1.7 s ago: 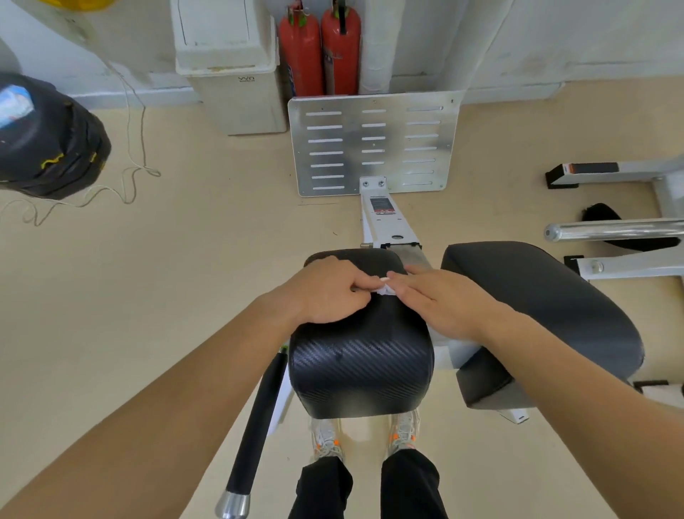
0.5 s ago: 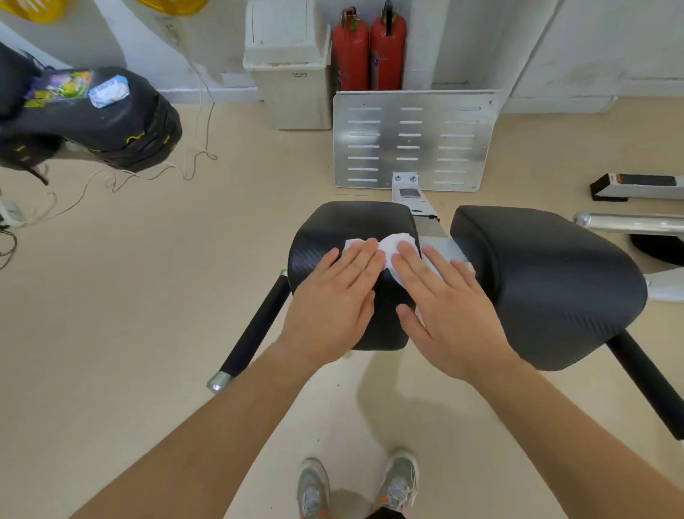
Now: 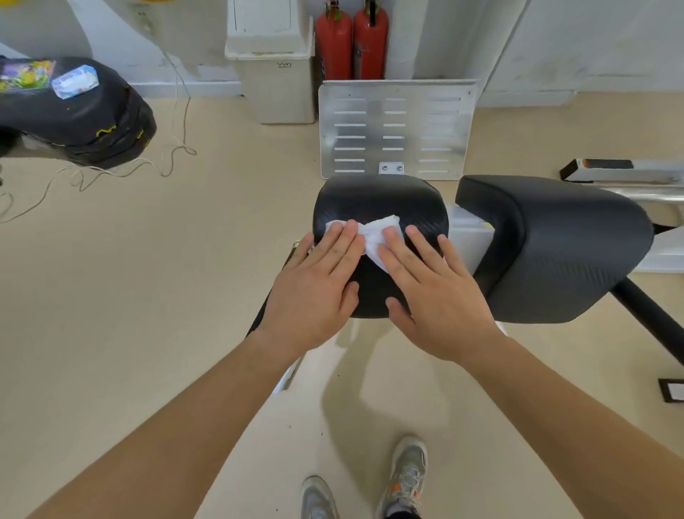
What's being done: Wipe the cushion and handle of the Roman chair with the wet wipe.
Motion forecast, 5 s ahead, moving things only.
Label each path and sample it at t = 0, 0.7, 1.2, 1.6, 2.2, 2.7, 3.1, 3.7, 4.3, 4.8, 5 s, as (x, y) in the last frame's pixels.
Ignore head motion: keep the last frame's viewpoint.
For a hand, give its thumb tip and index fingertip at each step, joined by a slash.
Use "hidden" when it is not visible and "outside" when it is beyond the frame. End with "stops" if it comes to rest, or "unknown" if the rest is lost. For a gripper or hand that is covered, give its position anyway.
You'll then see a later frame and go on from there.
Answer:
white wet wipe: (374, 235) (349, 240) (357, 272) (350, 236) (359, 293) (349, 304) (357, 235) (387, 242) (395, 293) (423, 218) (419, 252)
left hand: (346, 281)/(352, 238) (332, 289)/(335, 243) (356, 313)/(339, 279) (343, 272)/(328, 234) (335, 300)/(335, 285) (345, 304)/(339, 302) (347, 229)/(343, 224) (377, 237)/(373, 235) (388, 295)/(387, 292) (425, 210)/(423, 203) (415, 258)/(412, 253)
right hand: (389, 296)/(387, 245) (364, 292)/(363, 237) (372, 318)/(374, 276) (367, 280)/(369, 232) (376, 303)/(367, 276) (366, 305)/(359, 298) (366, 223)/(372, 220) (402, 236)/(404, 233) (412, 300)/(412, 295) (440, 210)/(435, 209) (430, 257)/(430, 256)

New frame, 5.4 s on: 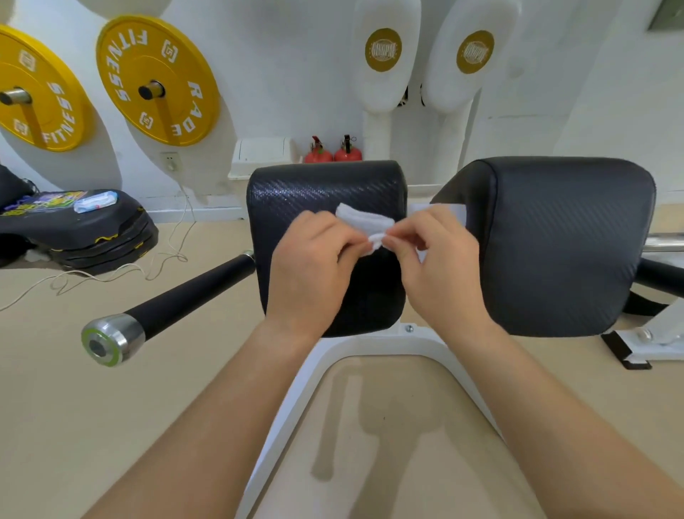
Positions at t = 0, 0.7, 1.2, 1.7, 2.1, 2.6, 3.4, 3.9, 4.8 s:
white wet wipe: (369, 226) (368, 277) (303, 299) (338, 299) (302, 278) (413, 294) (527, 222) (502, 247) (543, 201)
left hand: (361, 240)/(355, 242) (357, 282)/(352, 291) (297, 309)/(290, 315) (327, 304)/(322, 316) (293, 287)/(288, 295) (403, 304)/(400, 314) (468, 245)/(481, 237) (460, 252)/(473, 245) (499, 224)/(506, 189)
right hand: (394, 236)/(394, 237) (397, 285)/(395, 290) (334, 298)/(338, 315) (371, 297)/(374, 309) (339, 268)/(338, 280) (429, 321)/(416, 291) (528, 281)/(521, 243) (492, 335)/(497, 268) (516, 283)/(539, 217)

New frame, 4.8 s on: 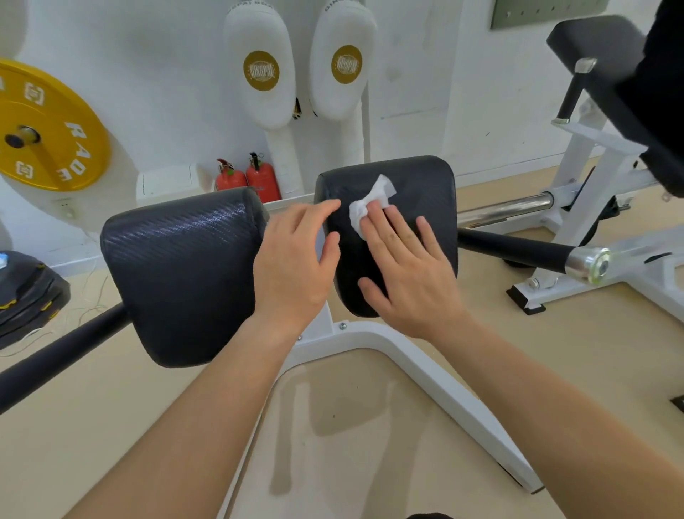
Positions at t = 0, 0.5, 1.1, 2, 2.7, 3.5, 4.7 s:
white wet wipe: (371, 203) (392, 186) (432, 170) (404, 190) (406, 267) (424, 175) (349, 297)
left hand: (332, 231)/(332, 200) (348, 190)/(344, 182) (421, 168)/(419, 155) (377, 209)/(387, 185) (384, 248)/(388, 243) (374, 230)/(377, 220) (329, 299)/(332, 287)
right hand: (368, 275)/(372, 217) (381, 240)/(397, 183) (428, 215)/(446, 165) (405, 246)/(421, 192) (406, 266)/(401, 249) (440, 177)/(437, 183) (356, 302)/(349, 291)

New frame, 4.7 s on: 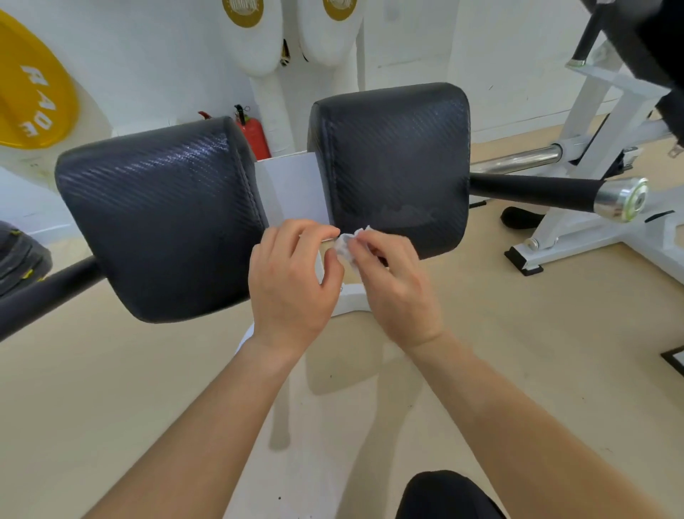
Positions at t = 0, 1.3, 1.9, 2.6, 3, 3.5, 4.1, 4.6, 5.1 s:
white wet wipe: (348, 245) (426, 223) (404, 255) (333, 259) (319, 199) (318, 147) outside outside (260, 50)
left hand: (327, 247)/(330, 233) (331, 251)/(335, 242) (323, 244)/(328, 236) (288, 228)/(293, 222) (269, 208)/(275, 203) (272, 190)/(277, 180) outside outside (230, 42)/(258, 43)
right hand: (356, 251)/(348, 239) (446, 222)/(435, 222) (427, 261)/(414, 252) (355, 260)/(348, 259) (338, 196)/(338, 200) (341, 156)/(340, 151) outside outside (275, 33)/(269, 29)

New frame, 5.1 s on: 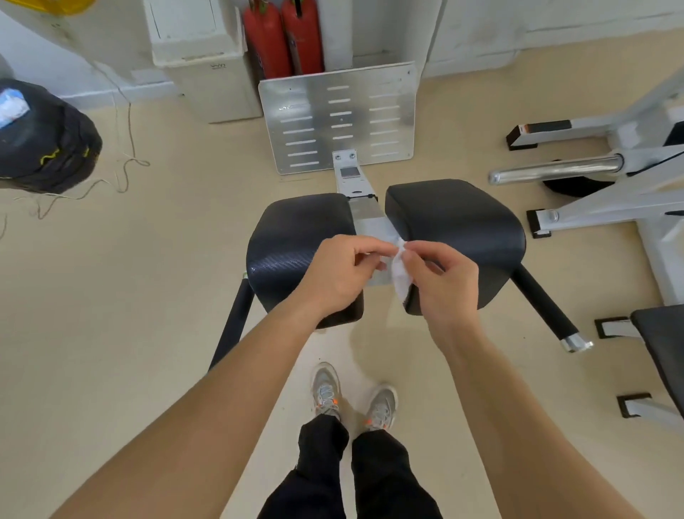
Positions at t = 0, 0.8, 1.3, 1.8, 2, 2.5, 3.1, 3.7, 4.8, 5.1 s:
white wet wipe: (400, 270) (379, 271) (383, 263) (377, 252) (374, 271) (372, 282) (375, 282) (371, 281) (372, 275) (379, 281)
left hand: (380, 252)/(397, 248) (347, 223)/(356, 223) (349, 226)/(356, 226) (345, 264)/(352, 259) (340, 304)/(345, 296) (327, 326)/(332, 318) (314, 339)/(319, 329) (315, 337)/(320, 328) (320, 332)/(325, 324) (323, 333)/(327, 324)
right hand: (410, 253)/(407, 246) (380, 291)/(380, 273) (356, 299)/(379, 267) (359, 295)/(372, 259) (358, 312)/(368, 276) (358, 321)/(369, 279) (357, 318)/(373, 279) (359, 314)/(368, 280) (360, 308)/(368, 270) (362, 314)/(375, 277)

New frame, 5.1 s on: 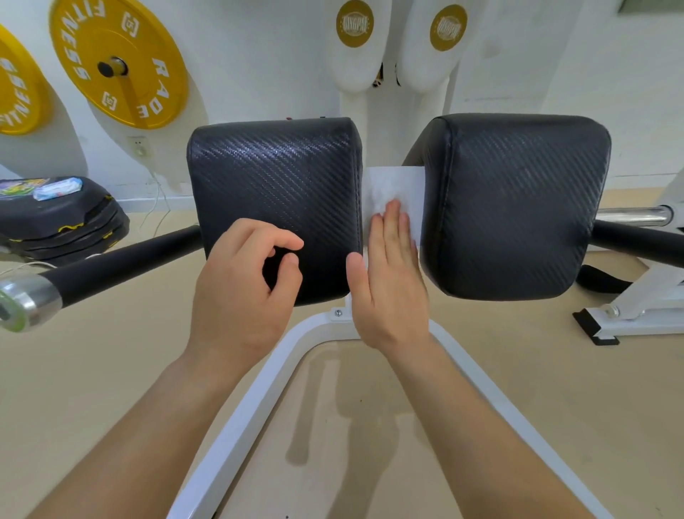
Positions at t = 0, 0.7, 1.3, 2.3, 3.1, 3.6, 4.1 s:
white wet wipe: (387, 195) (372, 171) outside (86, 263) (122, 254) (89, 240) (113, 251)
left hand: (284, 253)/(296, 244) (271, 186)/(283, 174) outside (84, 256)/(56, 274) (131, 242)/(105, 253) (82, 253)/(67, 234) (116, 247)/(111, 237)
right hand: (359, 252)/(383, 212) (357, 200)/(368, 192) (59, 210)/(23, 189) (104, 261)/(100, 260) (139, 243)/(126, 242) (97, 240)/(102, 221) (133, 237)/(125, 229)

